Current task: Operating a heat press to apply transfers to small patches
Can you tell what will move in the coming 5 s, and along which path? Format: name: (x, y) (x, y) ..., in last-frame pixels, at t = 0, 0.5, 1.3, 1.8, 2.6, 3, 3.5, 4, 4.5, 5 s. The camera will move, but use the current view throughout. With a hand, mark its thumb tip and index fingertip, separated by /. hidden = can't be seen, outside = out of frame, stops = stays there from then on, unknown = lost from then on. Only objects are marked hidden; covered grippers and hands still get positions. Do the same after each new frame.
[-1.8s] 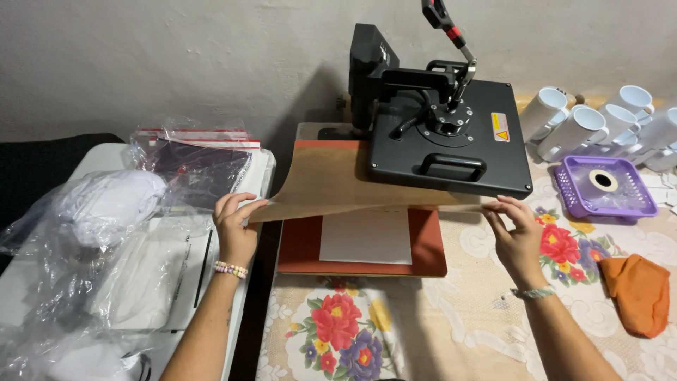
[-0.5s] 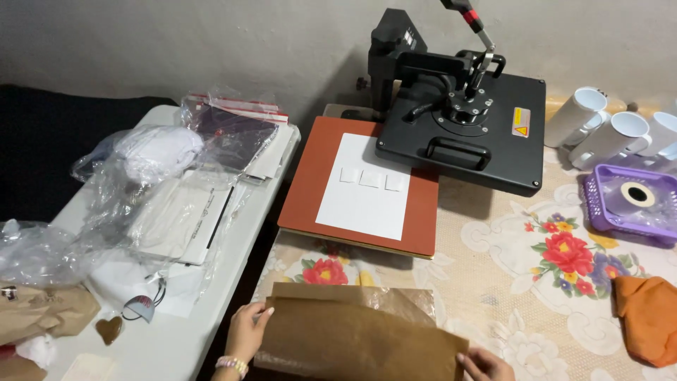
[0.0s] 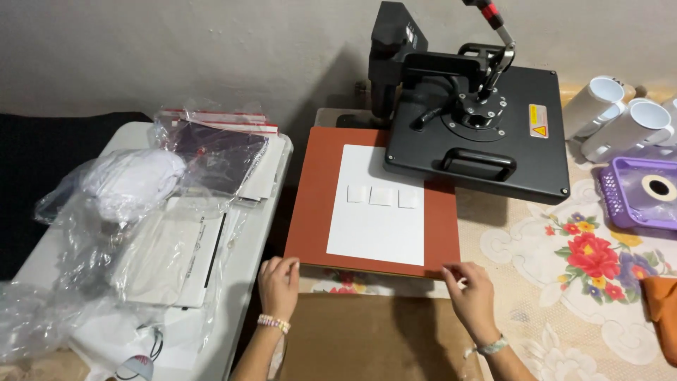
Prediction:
small white square patch: (358, 194) (357, 201) (353, 200) (344, 202) (358, 208) (352, 214) (346, 215) (358, 224) (368, 234) (516, 269)
small white square patch: (382, 196) (382, 196) (380, 199) (377, 208) (366, 216) (360, 214) (354, 216) (364, 224) (373, 234) (516, 270)
small white square patch: (408, 199) (408, 199) (408, 199) (408, 199) (408, 199) (408, 199) (403, 202) (404, 220) (406, 223) outside
left hand: (296, 264)/(299, 260) (361, 203)/(359, 190) (355, 207)/(355, 194) (342, 204)/(339, 199) (363, 214)/(358, 218) (360, 217)/(356, 220) (353, 218)/(349, 221) (361, 227)/(357, 229) (368, 238)/(364, 238) (506, 276)/(503, 273)
right hand: (441, 271)/(442, 268) (374, 243)/(372, 239) (385, 202)/(384, 194) (386, 209)/(386, 206) (374, 211)/(378, 205) (403, 203)/(413, 206) (399, 209)/(410, 196) (403, 224)/(414, 213) (407, 227)/(415, 219) (675, 316)/outside

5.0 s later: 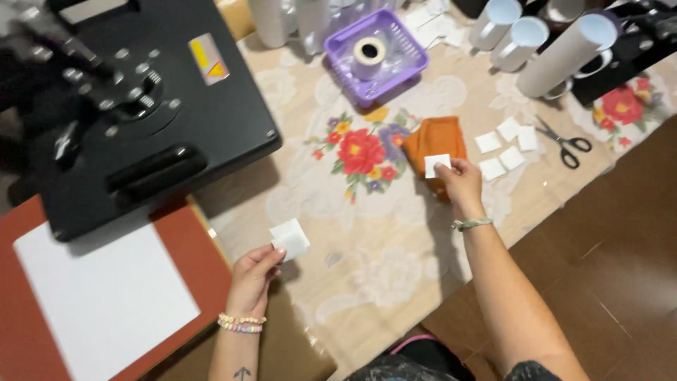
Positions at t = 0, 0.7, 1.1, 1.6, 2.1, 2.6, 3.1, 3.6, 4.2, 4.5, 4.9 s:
small white square patch: (287, 240) (480, 137) (462, 107) (445, 111) stops
small white square patch: (292, 237) (478, 136) (478, 107) (471, 98) stops
small white square patch: (437, 165) (490, 116) stops
orange cloth: (434, 146) (434, 146) (434, 146) (446, 165) (398, 180) (391, 184) (394, 183) (395, 183) (396, 173) (390, 172) (390, 172)
small white square patch: hidden (468, 32) (468, 32) (468, 32) (468, 32) (468, 32) (460, 39) (459, 45) (473, 30) (438, 137) (345, 235)
left hand: (285, 252)/(285, 246) (482, 134)/(471, 138) (463, 108)/(455, 106) (452, 122)/(437, 105) (402, 159)/(400, 143) (404, 163)/(389, 145) (405, 162)/(389, 145) (406, 162)/(390, 145) (412, 154)/(390, 137) (430, 152)/(416, 136) (349, 218)/(343, 202)
right hand: (433, 165)/(437, 161) (498, 119)/(489, 120) (492, 96)/(492, 91) (512, 110)/(514, 99) (449, 111)/(449, 93) (448, 54)/(449, 60) (460, 42)/(459, 39) (461, 47)/(461, 45) (461, 54)/(462, 50) (432, 148)/(428, 144) (356, 211)/(353, 201)

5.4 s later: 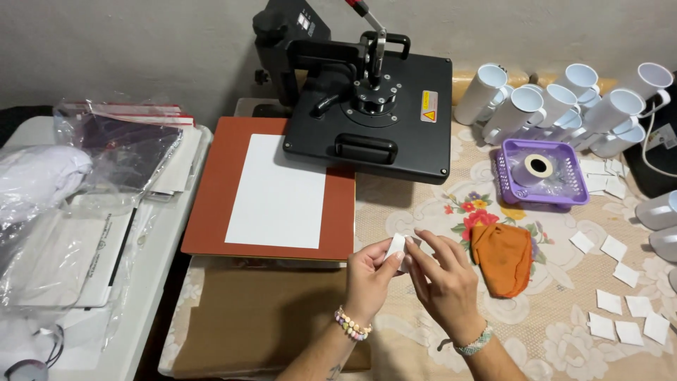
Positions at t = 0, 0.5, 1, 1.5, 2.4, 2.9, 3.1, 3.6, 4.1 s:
small white square patch: (398, 252) (384, 272) (395, 275) (391, 290) (366, 281) (314, 242) (276, 218) (292, 183) (284, 184)
left hand: (402, 254)/(403, 237) (388, 274)/(356, 222) (392, 279)/(353, 222) (386, 293)/(349, 230) (367, 284)/(334, 229) (302, 242)/(285, 215) (268, 221)/(248, 203) (260, 204)/(258, 188) (149, 202)/(141, 201)
right hand: (409, 257)/(407, 241) (384, 267)/(384, 255) (443, 241)/(451, 258) (442, 260)/(443, 265) (374, 277)/(370, 265) (320, 246)/(317, 243) (277, 219)/(277, 222) (286, 183)/(289, 185) (278, 185)/(281, 188)

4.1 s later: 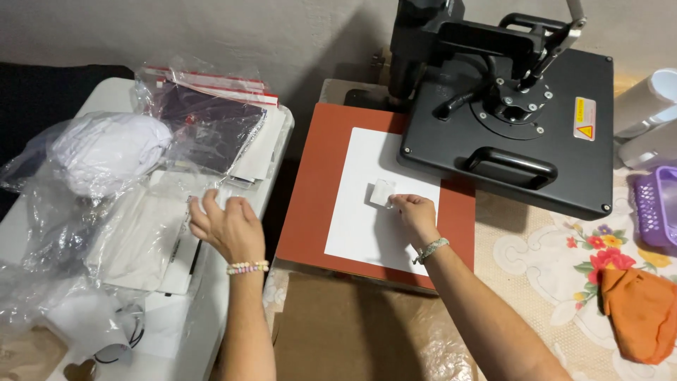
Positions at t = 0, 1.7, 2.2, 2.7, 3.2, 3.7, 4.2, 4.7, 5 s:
small white square patch: (383, 193) (358, 193) stops
small white square patch: hidden outside outside outside outside outside (573, 285) (389, 221) (382, 201)
left hand: (249, 205)/(242, 205) (674, 322)/outside (639, 319)/(654, 308) (649, 316)/(662, 306) (654, 314)/(667, 303) outside (559, 288)/(558, 307) (375, 265)/(356, 250) (363, 250)/(354, 229)
right hand: (388, 200)/(389, 202) outside outside outside outside outside (567, 297)/(559, 295) (399, 226)/(400, 230) (388, 203)/(394, 207)

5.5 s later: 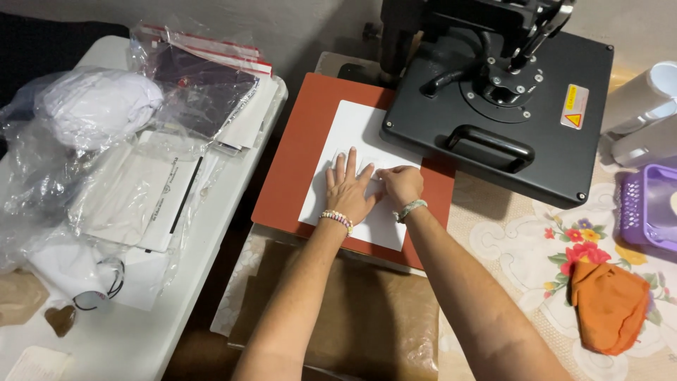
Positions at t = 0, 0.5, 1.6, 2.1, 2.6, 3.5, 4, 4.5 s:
small white square patch: (374, 180) (369, 167) stops
small white square patch: hidden hidden outside outside outside (459, 288) (398, 194) (394, 173)
left hand: (377, 195)/(372, 166) (414, 208)/(405, 181) (637, 308)/(640, 298) (651, 320)/(658, 309) outside (451, 283)/(447, 286) (347, 253)/(361, 254) (254, 249)/(263, 250)
right hand: (378, 173)/(382, 175) (557, 257)/(555, 244) outside outside outside (461, 304)/(457, 293) (401, 201)/(401, 209) (397, 179)/(401, 190)

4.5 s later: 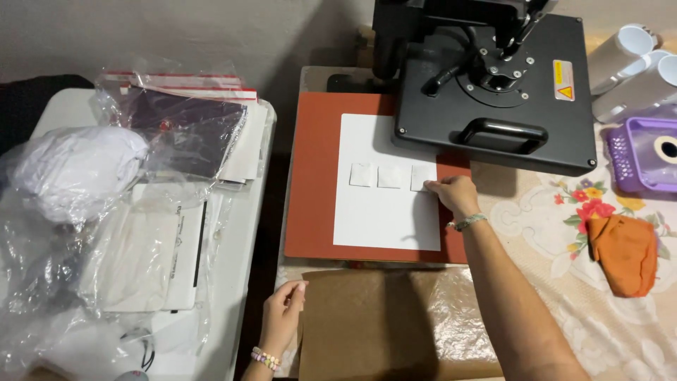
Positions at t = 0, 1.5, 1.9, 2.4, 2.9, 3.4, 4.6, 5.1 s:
brown Teflon sheet: (391, 323) (414, 333) (408, 264) (378, 217) (377, 220) (381, 222) (376, 185) (386, 190)
left hand: (303, 288)/(310, 286) (319, 347)/(310, 340) (294, 270)/(286, 291) (289, 196)/(289, 192) (295, 191)/(298, 194) (296, 188)/(298, 194) (324, 151)/(297, 127) (460, 134)/(447, 104)
right hand: (425, 183)/(431, 193) (515, 344)/(516, 328) (520, 280)/(526, 268) (510, 227)/(511, 222) (460, 287)/(473, 259) (478, 293)/(478, 299) (481, 246)/(490, 246) (483, 259)/(487, 257)

